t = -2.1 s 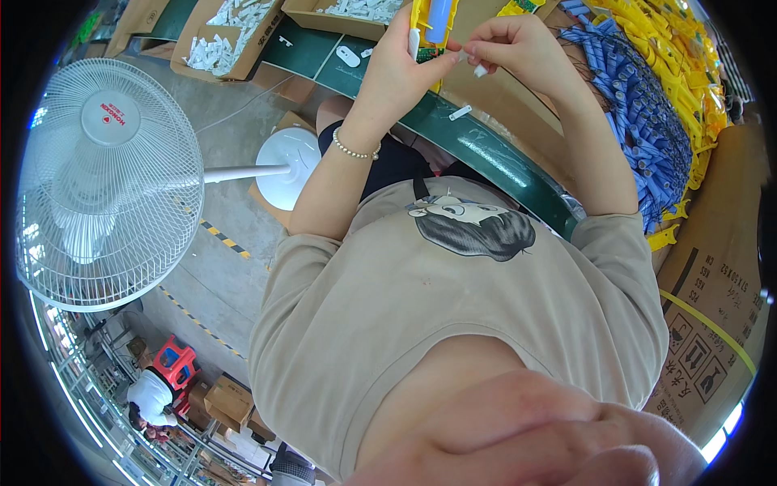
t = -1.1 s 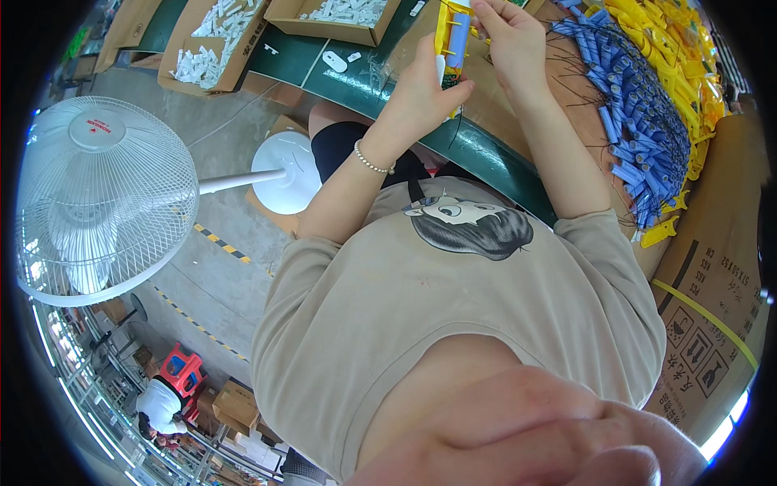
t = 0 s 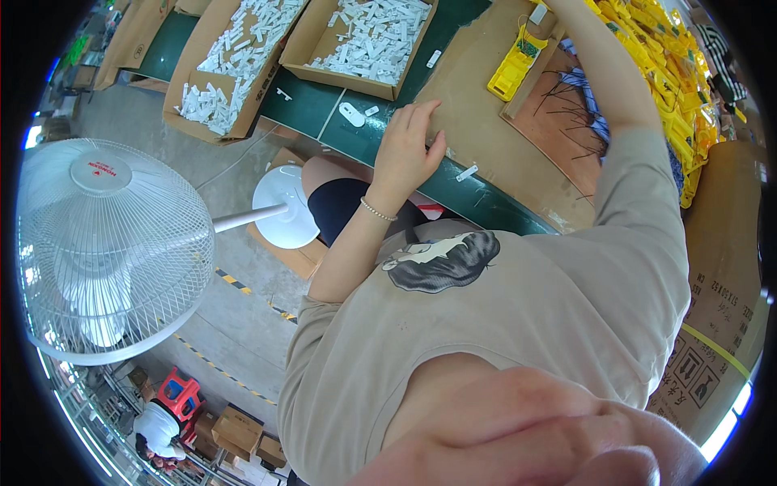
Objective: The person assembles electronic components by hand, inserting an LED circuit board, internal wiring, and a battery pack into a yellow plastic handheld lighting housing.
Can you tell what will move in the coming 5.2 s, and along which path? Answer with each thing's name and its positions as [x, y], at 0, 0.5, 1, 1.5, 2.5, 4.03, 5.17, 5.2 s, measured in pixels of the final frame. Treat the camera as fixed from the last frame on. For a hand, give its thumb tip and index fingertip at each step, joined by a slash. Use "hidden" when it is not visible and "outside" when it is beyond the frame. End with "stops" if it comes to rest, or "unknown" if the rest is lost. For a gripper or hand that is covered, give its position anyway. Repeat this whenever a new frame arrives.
yellow plastic housing: [517, 63] [508, 53] [471, 113] [434, 92] [514, 148] [480, 128] [461, 112] [461, 112]
left hand: [442, 133]/[438, 103] [435, 131]/[429, 98] [459, 124]/[481, 83] [438, 119]/[435, 76] [507, 183]/[498, 121] [486, 148]/[482, 111] [465, 143]/[465, 105] [465, 143]/[465, 105]
right hand: outside [524, 77]/[503, 46] [503, 181]/[477, 102] [572, 188]/[542, 151] [538, 140]/[537, 109] [490, 169]/[492, 159] [483, 113]/[487, 107] [481, 114]/[483, 107]

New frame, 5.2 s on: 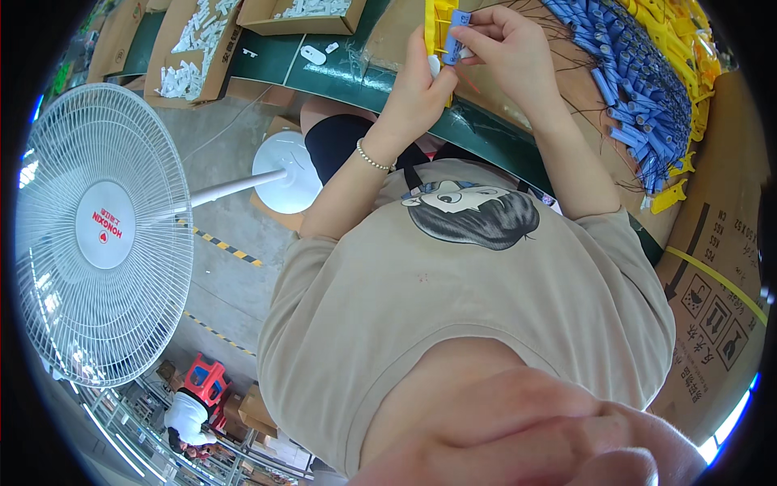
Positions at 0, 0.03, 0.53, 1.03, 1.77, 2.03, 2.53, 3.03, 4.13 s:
yellow plastic housing: [439, 39] [440, 39] [416, 45] [300, 72] [299, 27] [338, 19] [398, 40] [398, 42] hidden
blue battery with wires: [455, 38] [453, 38] [421, 47] [293, 62] [289, 19] [332, 10] [399, 22] [398, 20] hidden
small white plastic clip: hidden hidden hidden hidden [330, 10] [380, 6] outside outside hidden
left hand: [448, 69]/[443, 31] [448, 69]/[442, 31] [440, 82]/[414, 35] [305, 70]/[305, 58] [325, 13]/[306, 6] [367, 13]/[347, 3] [415, 31]/[406, 21] [412, 30]/[409, 25] [390, 97]/[387, 66]
right hand: [459, 32]/[464, 27] [457, 33]/[461, 28] [413, 35]/[423, 4] outside [341, 7]/[335, 13] [387, 5]/[396, 8] outside/[409, 3] outside/[417, 5] outside

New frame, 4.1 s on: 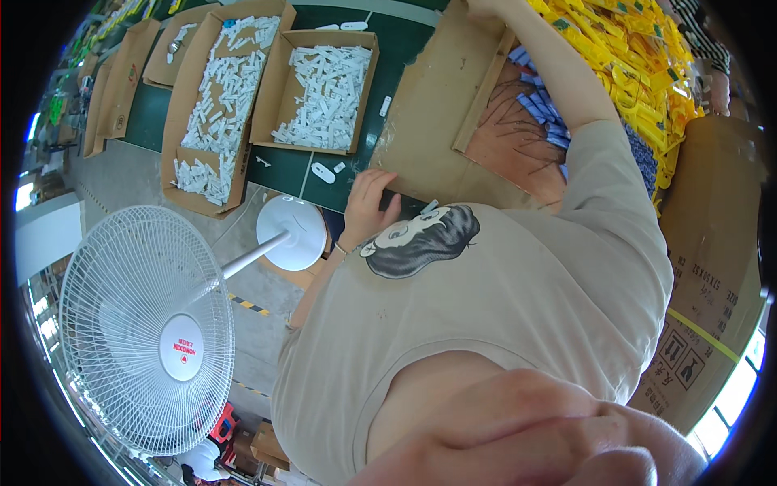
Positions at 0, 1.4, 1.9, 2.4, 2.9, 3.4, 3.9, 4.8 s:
yellow plastic housing: hidden [389, 122] [349, 115] [424, 141] [431, 142] [439, 144] [441, 185] [415, 121]
left hand: [393, 202]/[387, 179] [371, 119]/[401, 90] [358, 124]/[355, 105] [423, 154]/[436, 145] [433, 158]/[444, 151] [450, 161]/[415, 113] [441, 164]/[433, 116] [432, 166]/[411, 116]
right hand: [443, 10]/[446, 4] [427, 127]/[384, 106] [476, 125]/[472, 107] [454, 103]/[448, 96] [462, 113]/[449, 98] [452, 127]/[444, 96] [460, 146]/[433, 124] [434, 119]/[428, 103]

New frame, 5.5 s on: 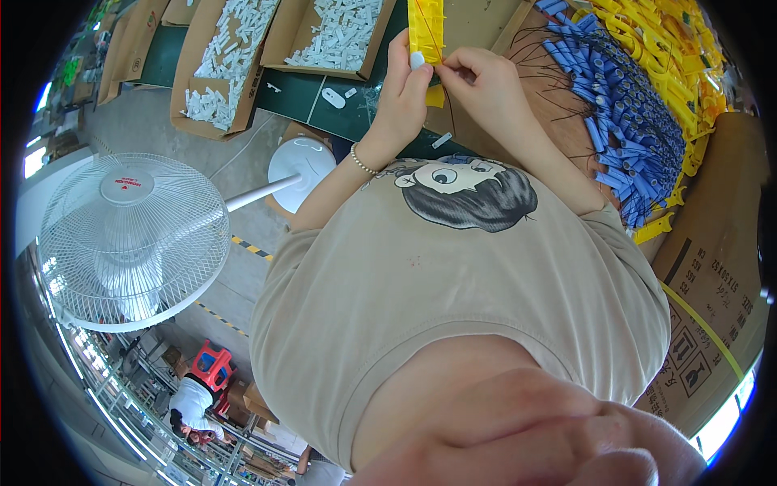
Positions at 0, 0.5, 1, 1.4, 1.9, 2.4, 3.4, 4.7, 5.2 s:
yellow plastic housing: [427, 39] [416, 43] [407, 58] [399, 57] [414, 50] [423, 42] [369, 90] [351, 63] [388, 74]
blue battery with wires: hidden hidden hidden hidden [493, 23] [437, 39] [367, 82] [354, 62] [388, 66]
small white plastic clip: hidden hidden hidden hidden hidden hidden hidden [382, 67] [384, 49]
left hand: [429, 65]/[421, 30] [426, 60]/[425, 36] [415, 74]/[414, 49] [410, 75]/[408, 50] [427, 73]/[419, 46] [433, 77]/[420, 45] [376, 103]/[369, 76] [379, 73]/[347, 50] [408, 88]/[389, 65]
right hand: [441, 71]/[447, 70] outside [546, 12]/[544, 6] [546, 28]/[563, 23] [487, 27]/[491, 21] [435, 47]/[436, 37] [362, 79]/[356, 70] [393, 69]/[379, 52] [415, 6]/[414, 8]

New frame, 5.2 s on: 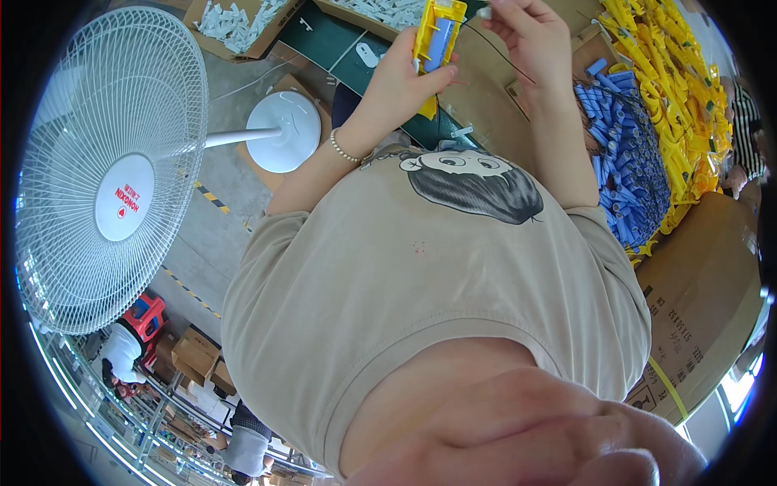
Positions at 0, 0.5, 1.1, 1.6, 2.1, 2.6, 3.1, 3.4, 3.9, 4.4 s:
yellow plastic housing: hidden hidden hidden hidden hidden [526, 52] outside outside [517, 50] [505, 75]
left hand: [453, 71]/[439, 43] [453, 77]/[439, 50] [376, 59]/[390, 42] [417, 106]/[424, 90] [423, 102]/[431, 92] [520, 54]/[542, 52] outside outside [496, 85]/[504, 49] [496, 69]/[492, 21]
right hand: [493, 0]/[490, 1] [464, 18]/[468, 27] outside outside [639, 62]/[640, 53] [553, 22]/[537, 8] [487, 80]/[470, 30] [566, 84]/[547, 52] [558, 44]/[537, 48] [527, 63]/[526, 35]

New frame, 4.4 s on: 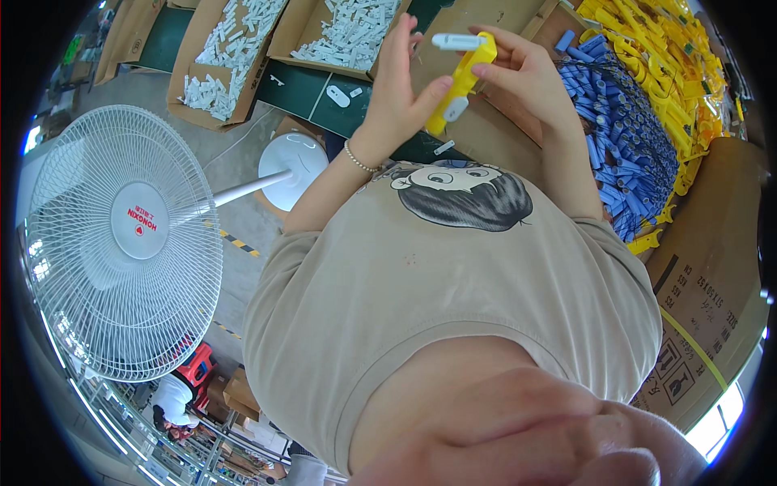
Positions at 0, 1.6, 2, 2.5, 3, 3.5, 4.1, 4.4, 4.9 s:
yellow plastic housing: [463, 80] [461, 56] [457, 67] [461, 67] [458, 70] [455, 60] [449, 63] stops
blue battery with wires: hidden hidden [556, 76] [487, 66] [473, 64] [487, 80] [512, 69] [483, 62] [464, 70]
left hand: [449, 78]/[431, 31] [467, 79]/[460, 50] [462, 87]/[464, 63] [464, 93]/[465, 61] [463, 94]/[464, 62] [457, 78]/[447, 44] [448, 78]/[448, 56] [452, 86]/[450, 62] [455, 94]/[454, 62]
right hand: [478, 61]/[474, 32] [475, 93]/[475, 86] [558, 79]/[563, 69] [494, 65]/[493, 43] [482, 63]/[483, 39] [461, 80]/[460, 79] [504, 59]/[493, 41] [486, 60]/[484, 38] [470, 64]/[477, 44]

